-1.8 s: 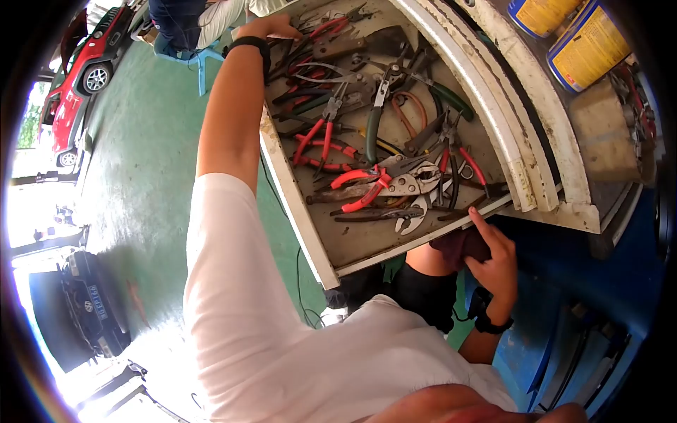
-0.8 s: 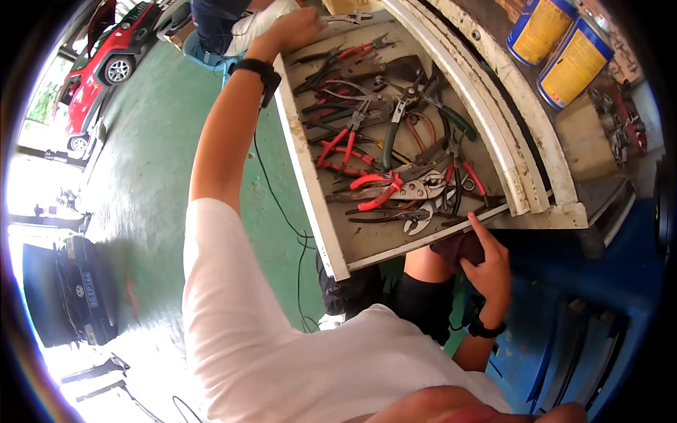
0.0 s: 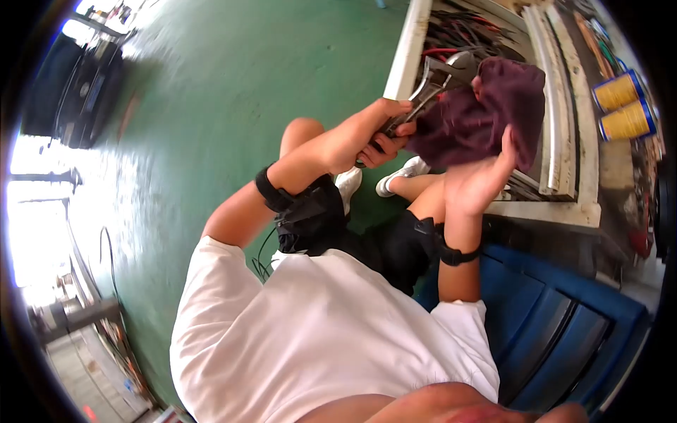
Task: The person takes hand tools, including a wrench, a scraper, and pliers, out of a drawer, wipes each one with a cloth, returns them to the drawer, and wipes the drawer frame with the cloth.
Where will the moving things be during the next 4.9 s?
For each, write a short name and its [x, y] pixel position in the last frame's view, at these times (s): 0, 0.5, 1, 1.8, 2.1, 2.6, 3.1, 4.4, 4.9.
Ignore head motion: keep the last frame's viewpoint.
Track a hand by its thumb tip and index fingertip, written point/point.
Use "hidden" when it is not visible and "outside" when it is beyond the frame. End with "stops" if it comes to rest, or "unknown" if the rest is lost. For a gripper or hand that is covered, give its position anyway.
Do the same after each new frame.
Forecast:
maroon cloth: [487, 116] [314, 70] [299, 42] [300, 68] [303, 72] [280, 60] [278, 74] [275, 90] [277, 78]
silver adjustable wrench: [423, 97] [283, 91] [278, 83] [312, 70] [312, 76] [282, 88] [265, 92] [263, 77] [262, 74]
left hand: [404, 101]/[393, 134] [267, 85]/[287, 121] [261, 59]/[290, 91] [202, 83]/[231, 55] [204, 77]/[236, 50] [258, 64]/[263, 62] [252, 70]/[251, 69] [248, 67]/[252, 65] [254, 71]/[255, 75]
right hand: [510, 127]/[498, 90] [335, 65]/[298, 65] [289, 47]/[307, 31] [322, 38]/[308, 38] [313, 46]/[304, 48] [273, 67]/[276, 56] [273, 70]/[275, 63] [271, 79]/[271, 74] [264, 88]/[265, 79]

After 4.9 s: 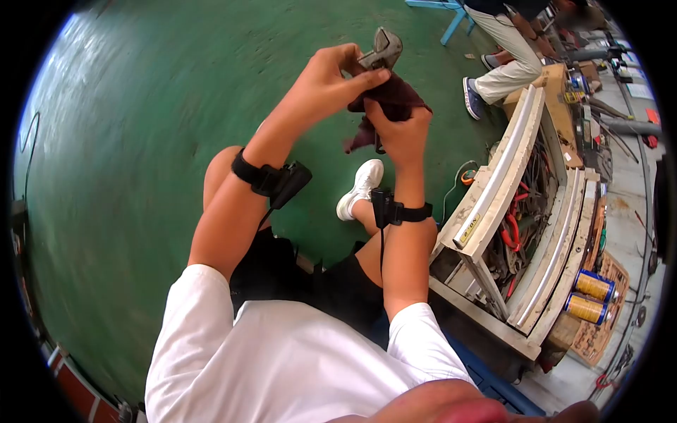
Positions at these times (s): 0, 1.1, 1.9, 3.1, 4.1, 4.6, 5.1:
maroon cloth: [391, 102] [352, 114] [376, 110] [384, 109] [380, 105] [378, 99] [383, 103]
silver adjustable wrench: [381, 80] [329, 60] [362, 57] [374, 88] [369, 70] [361, 66] [365, 85]
left hand: [384, 73]/[369, 72] [315, 19]/[313, 29] [383, 76]/[382, 79] [367, 100]/[361, 82] [366, 81]/[352, 75] [352, 72]/[337, 94] [368, 87]/[360, 95]
right hand: [365, 99]/[371, 85] [342, 123]/[348, 92] [362, 106]/[374, 85] [397, 94]/[390, 80] [395, 87]/[393, 68] [363, 90]/[362, 85] [399, 83]/[391, 72]

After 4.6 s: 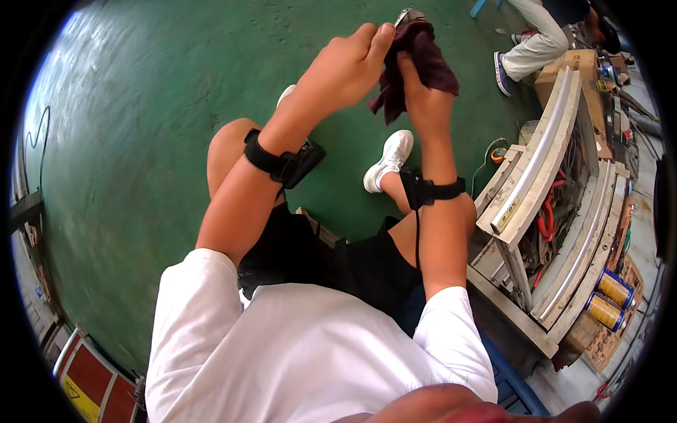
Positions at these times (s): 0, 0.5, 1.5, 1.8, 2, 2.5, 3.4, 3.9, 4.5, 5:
maroon cloth: [417, 63] [424, 68] [425, 72] [429, 75] [418, 77] [424, 75] [445, 76] [424, 69] [414, 51] [437, 57]
silver adjustable wrench: [398, 25] [403, 47] [411, 43] [428, 44] [424, 41] [424, 46] [432, 58] [416, 51] [379, 56] [398, 64]
left hand: [389, 31]/[370, 56] [407, 48]/[397, 57] [400, 34]/[390, 48] [410, 50]/[400, 58] [404, 54]/[390, 56] [402, 60]/[396, 58] [418, 60]/[406, 72] [405, 50]/[399, 67] [379, 43]/[386, 53] [400, 57]/[402, 75]
right hand: [400, 53]/[399, 47] [442, 46]/[431, 34] [438, 57]/[426, 46] [428, 56]/[425, 49] [422, 56]/[419, 48] [431, 50]/[423, 47] [478, 56]/[461, 44] [459, 46]/[426, 36] [404, 53]/[397, 31] [435, 54]/[432, 32]

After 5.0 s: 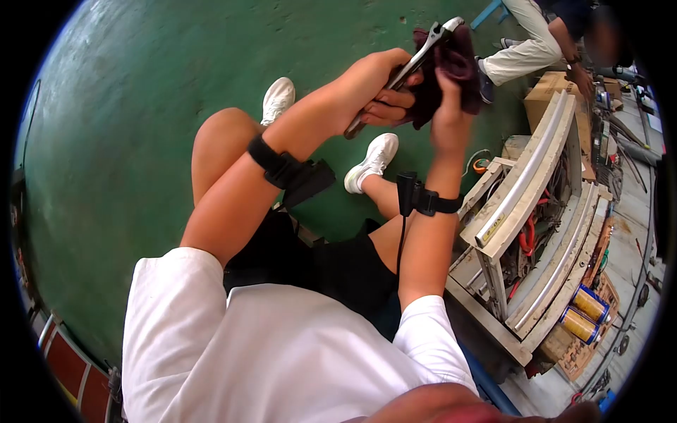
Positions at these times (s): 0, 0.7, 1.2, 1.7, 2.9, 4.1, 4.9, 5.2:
maroon cloth: [446, 70] [415, 78] [435, 73] [457, 89] [403, 80] [431, 88] [446, 86] [444, 91]
silver adjustable wrench: [407, 72] [416, 48] [412, 50] [406, 56] [389, 46] [396, 50] [405, 48] [403, 53]
left hand: [409, 66]/[410, 84] [410, 42]/[401, 69] [409, 52]/[393, 58] [399, 57]/[381, 55] [361, 56]/[366, 40] [381, 60]/[385, 41] [393, 58]/[396, 38] [394, 65]/[399, 44]
right hand: [444, 67]/[445, 44] [462, 70]/[420, 51] [449, 59]/[455, 38] [439, 73]/[444, 53] [383, 76]/[383, 43] [417, 75]/[418, 55] [450, 69]/[452, 51] [442, 70]/[449, 51]

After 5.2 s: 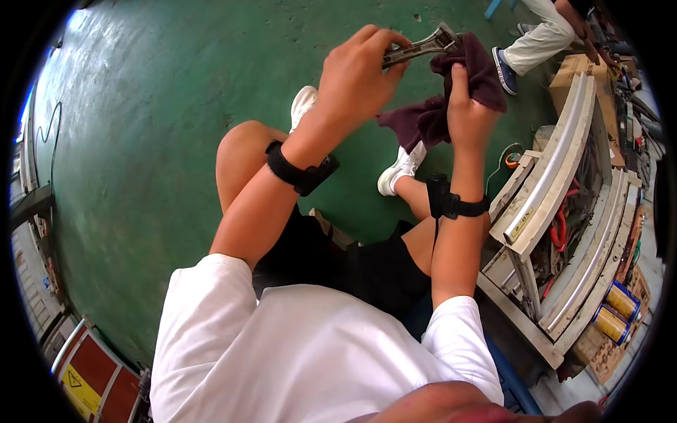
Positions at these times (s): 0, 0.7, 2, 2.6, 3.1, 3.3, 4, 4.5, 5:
maroon cloth: [457, 85] [440, 92] [403, 99] [397, 94] [378, 113] [375, 125] [395, 121] stops
silver adjustable wrench: [410, 51] [439, 98] [371, 81] [357, 64] [359, 83] [361, 83] [359, 89] [356, 87] [349, 78]
left hand: [403, 64]/[404, 42] [413, 40]/[405, 29] [376, 2]/[397, 27] [360, 2]/[381, 24] [377, 7]/[403, 32] outside/[381, 27] outside/[355, 24] outside/[337, 18] outside/[322, 7]
right hand: [452, 63]/[456, 43] [456, 72]/[448, 65] [444, 80]/[403, 58] [371, 117]/[378, 74] [356, 136]/[360, 92] [361, 144]/[361, 114] [367, 133]/[374, 117] [372, 125]/[374, 106] [368, 127]/[373, 117]

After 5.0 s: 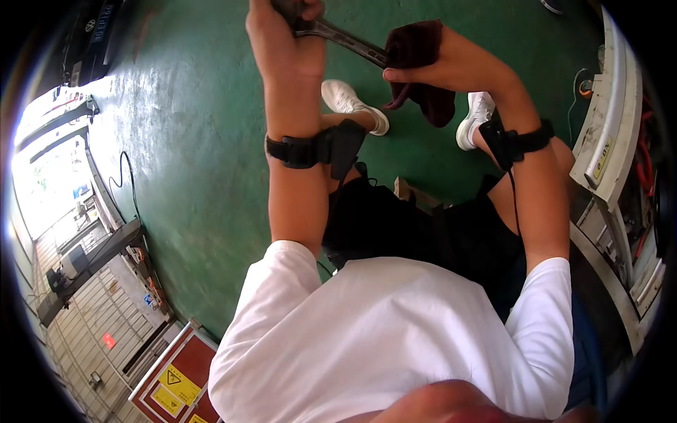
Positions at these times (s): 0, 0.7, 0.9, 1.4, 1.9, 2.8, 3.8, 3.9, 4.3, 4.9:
maroon cloth: [418, 61] [388, 130] [361, 118] [537, 221] [615, 300] hidden hidden hidden hidden [555, 244]
silver adjustable wrench: [344, 38] [307, 72] [288, 40] hidden hidden hidden hidden hidden hidden hidden
left hand: outside [220, 28]/[231, 45] [216, 33]/outside [641, 116]/[626, 120] unknown
right hand: [391, 78]/[395, 67] [357, 152]/[348, 137] [317, 161]/[321, 119] [508, 235]/[509, 209] [606, 357]/[639, 280] unknown

